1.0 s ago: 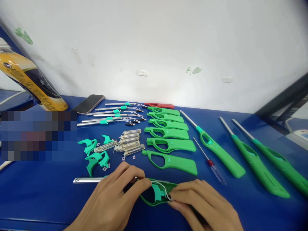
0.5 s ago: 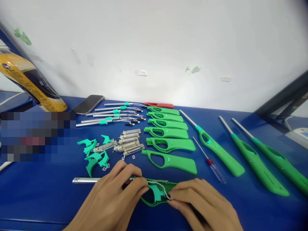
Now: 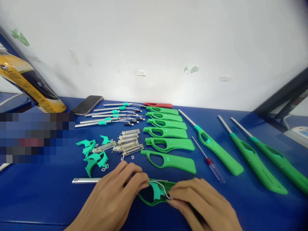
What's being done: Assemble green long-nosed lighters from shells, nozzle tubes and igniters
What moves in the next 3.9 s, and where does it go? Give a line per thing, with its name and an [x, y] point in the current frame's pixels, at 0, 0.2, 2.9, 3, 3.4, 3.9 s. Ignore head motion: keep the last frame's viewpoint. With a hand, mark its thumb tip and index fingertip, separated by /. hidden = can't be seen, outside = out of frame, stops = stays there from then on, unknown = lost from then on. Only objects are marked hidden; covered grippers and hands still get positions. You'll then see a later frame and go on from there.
open green lighter shell with nozzle tube and wires: [155, 191] [155, 191] [156, 193] [156, 192] [150, 188] [143, 183]
left hand: [140, 178]/[147, 185] [133, 179]/[148, 184] [122, 183]/[127, 189] [122, 185]/[130, 189] unknown

